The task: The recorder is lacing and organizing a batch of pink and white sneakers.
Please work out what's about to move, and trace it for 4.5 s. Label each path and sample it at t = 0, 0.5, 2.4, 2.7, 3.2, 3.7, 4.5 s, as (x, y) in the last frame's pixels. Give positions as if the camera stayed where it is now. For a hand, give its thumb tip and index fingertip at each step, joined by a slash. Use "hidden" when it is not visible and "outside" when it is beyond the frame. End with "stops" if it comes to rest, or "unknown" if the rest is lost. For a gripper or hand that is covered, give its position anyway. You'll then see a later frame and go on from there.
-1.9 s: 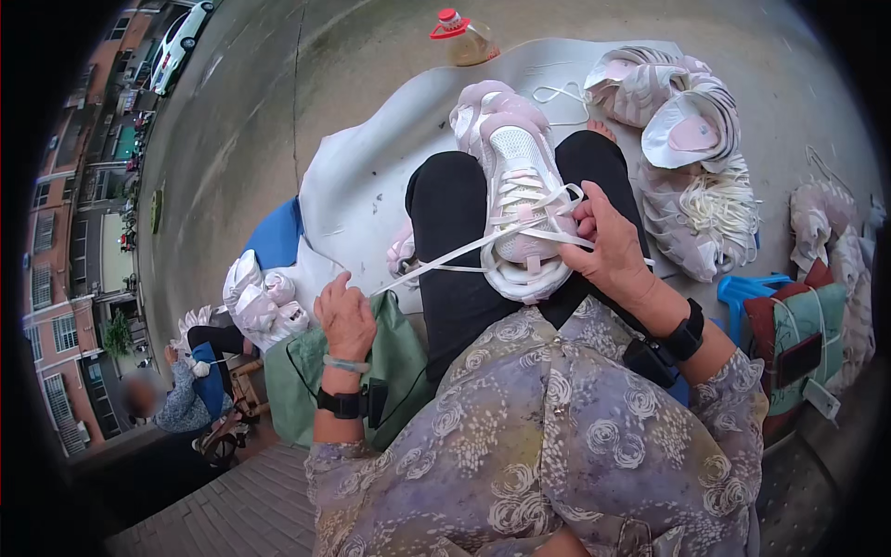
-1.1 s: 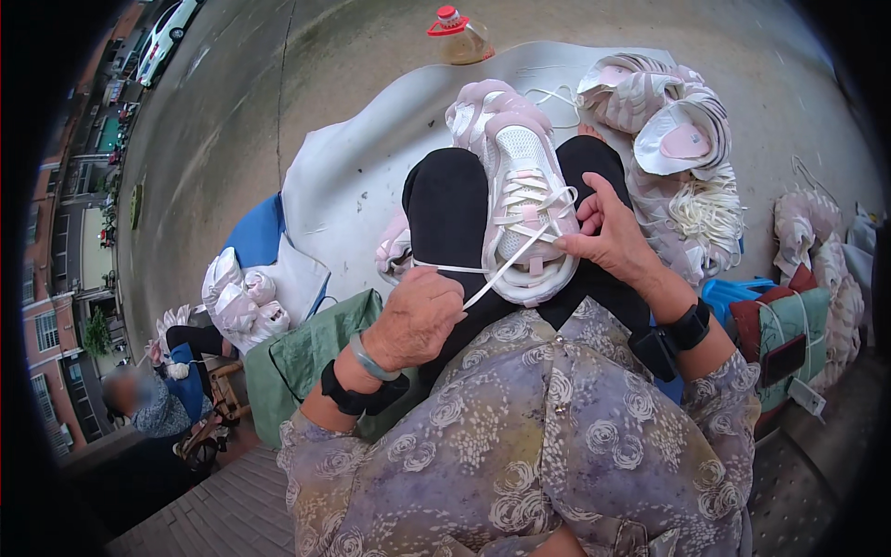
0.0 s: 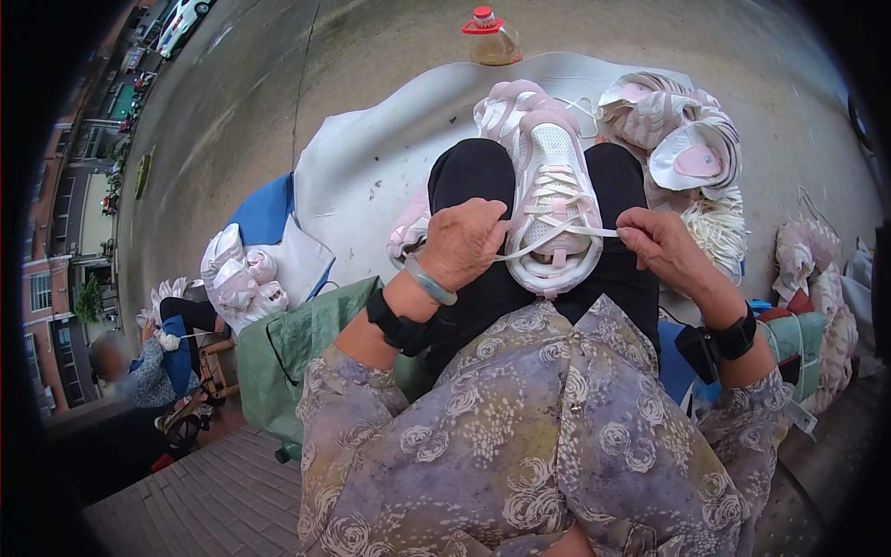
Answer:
white shoelace: (557, 220) (558, 215) (565, 211) (555, 207) (545, 200) (555, 208) (555, 210)
left hand: (504, 222)/(502, 214) (523, 212)/(525, 206) (515, 278)/(505, 281) (592, 371)/(581, 358) (530, 327)/(534, 319) (380, 235)/(379, 229) (490, 228)/(488, 246)
right hand: (626, 235)/(628, 239) (587, 208)/(601, 220) (673, 243)/(672, 234) (587, 218)/(582, 205) (581, 163)/(576, 159) (728, 230)/(723, 213) (635, 205)/(626, 234)

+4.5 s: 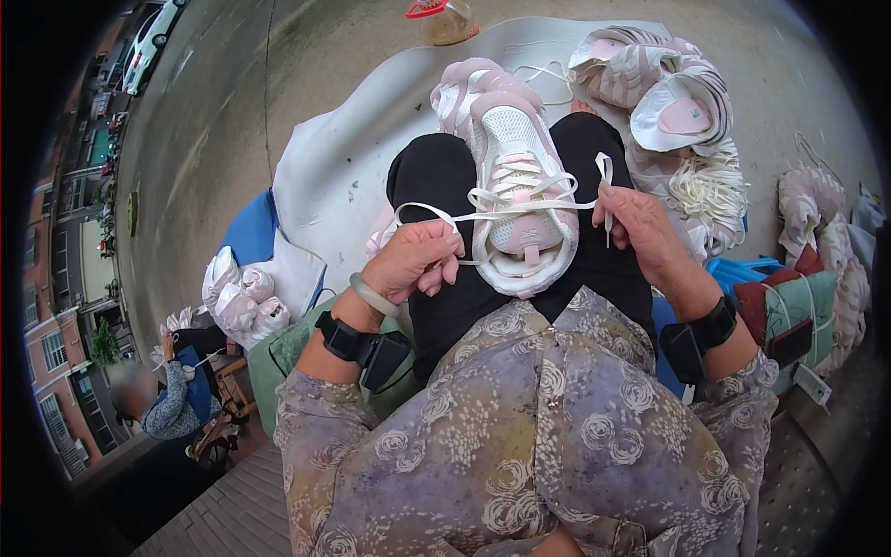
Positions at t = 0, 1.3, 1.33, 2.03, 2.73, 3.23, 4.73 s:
strung bundle of laced pink and white sneaker uppers: (515, 181) (514, 184) (513, 185) (523, 177) (524, 166) (525, 167) (526, 158)
white shoelace: (521, 203) (521, 210) (521, 211) (520, 201) (532, 192) (538, 191) (532, 180)
left hand: (452, 233)/(455, 251) (454, 223)/(461, 223) (455, 223)/(462, 223) (482, 207)/(485, 214) (499, 206)/(498, 218) (499, 215)/(497, 227) (515, 232)/(501, 193)
right hand: (611, 185)/(604, 218) (576, 218)/(579, 209) (576, 218)/(578, 208) (567, 211)/(576, 196) (584, 227)/(599, 225) (591, 230)/(603, 225) (586, 214)/(608, 212)

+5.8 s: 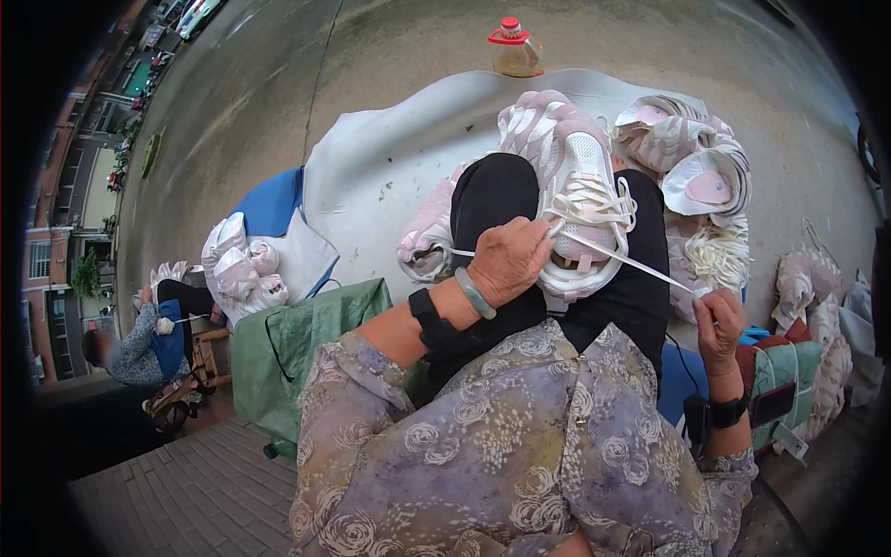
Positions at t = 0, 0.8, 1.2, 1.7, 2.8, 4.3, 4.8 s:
strung bundle of laced pink and white sneaker uppers: (578, 192) (566, 179) (565, 193) (565, 194) (564, 187) (593, 170) (602, 116)
white shoelace: (589, 214) (580, 198) (586, 220) (578, 214) (578, 214) hidden hidden
left hand: (548, 244)/(550, 227) (591, 235)/(586, 237) (458, 261)/(456, 268) (378, 237)/(384, 242) (463, 272)/(462, 249) outside unknown
right hand: (691, 302)/(698, 305) (606, 253)/(618, 229) (603, 254)/(630, 209) (666, 200)/(662, 196) (681, 206)/(674, 203) (530, 78)/(518, 90) outside

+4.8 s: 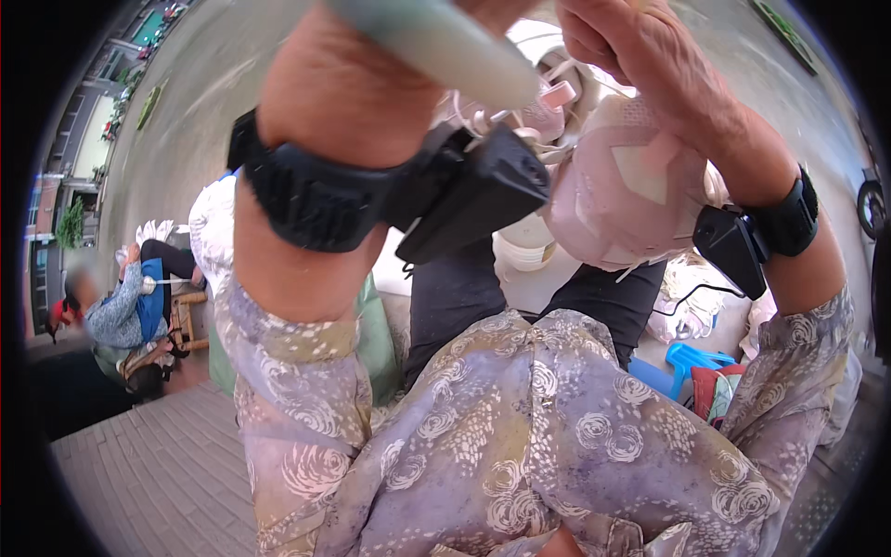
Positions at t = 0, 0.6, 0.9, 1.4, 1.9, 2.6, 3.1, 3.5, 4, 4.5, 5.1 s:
strung bundle of laced pink and white sneaker uppers: (599, 160) (732, 175) (856, 246) (782, 433) (782, 433) (782, 433) (782, 433) hidden hidden hidden hidden
green woven sack: (373, 341) (373, 341) (373, 341) (373, 341) (373, 341) (373, 341) (373, 341) (373, 341) (260, 352) (256, 351) (283, 348)
left hand: outside outside outside (540, 115)/(526, 97) (774, 333)/(799, 330) (735, 453)/(768, 430) (705, 352)/(722, 311) (415, 246)/(413, 241) (365, 335)/(359, 338) (276, 334)/(263, 339) (350, 365)/(332, 368)

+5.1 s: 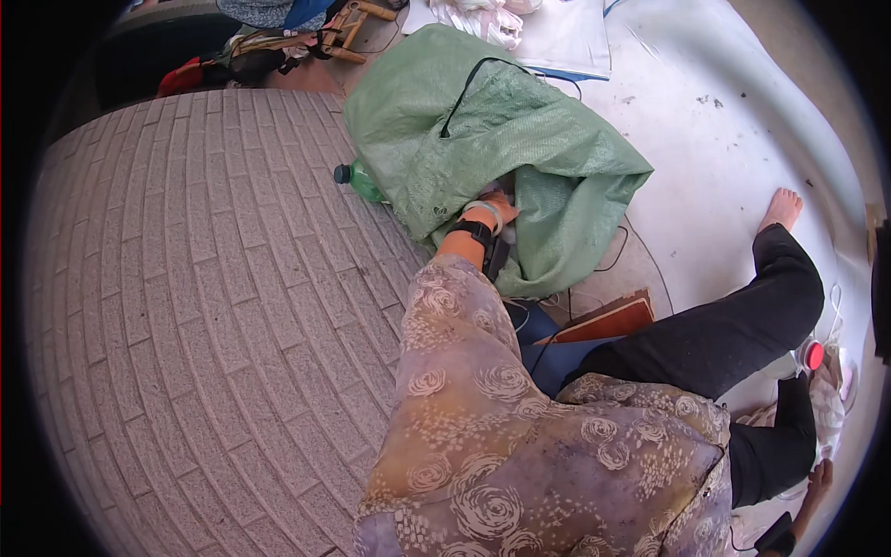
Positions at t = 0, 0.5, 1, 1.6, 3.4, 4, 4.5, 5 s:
green woven sack: (487, 153) (494, 150) (489, 152) (488, 155) (488, 154) (469, 119) stops
stack of unlaced pink and white sneaker uppers: (544, 202) (544, 202) (544, 202) (537, 202) (508, 207) (613, 273) (850, 263) (855, 243)
left hand: (522, 212)/(498, 192) (627, 224)/(611, 199) (600, 253)/(581, 240) (569, 226)/(550, 204) (447, 176)/(442, 163) (465, 332)/(485, 277) unknown
right hand: (824, 462)/(823, 460) (817, 473)/(814, 475) (813, 472)/(808, 479) (812, 475)/(807, 480) (794, 489)/(791, 492) unknown

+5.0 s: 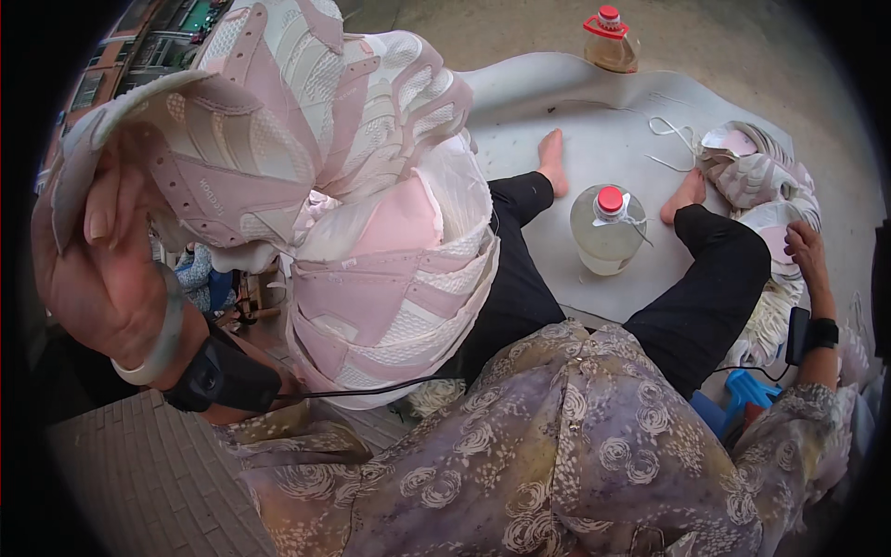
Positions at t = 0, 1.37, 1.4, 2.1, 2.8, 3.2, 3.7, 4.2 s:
green woven sack: (346, 318) (346, 318) (346, 318) (346, 318) (346, 318) (346, 318) (346, 318) (384, 316)
stack of unlaced pink and white sneaker uppers: (341, 195) (685, 119) (679, 124) (707, 92) (710, 149) stops
right hand: (791, 229)/(788, 233) (709, 310)/(709, 297) (706, 314)/(706, 300) (735, 312)/(733, 301) (714, 319)/(719, 301) (695, 321)/(695, 299) (649, 317)/(656, 305) (642, 253)/(637, 235)

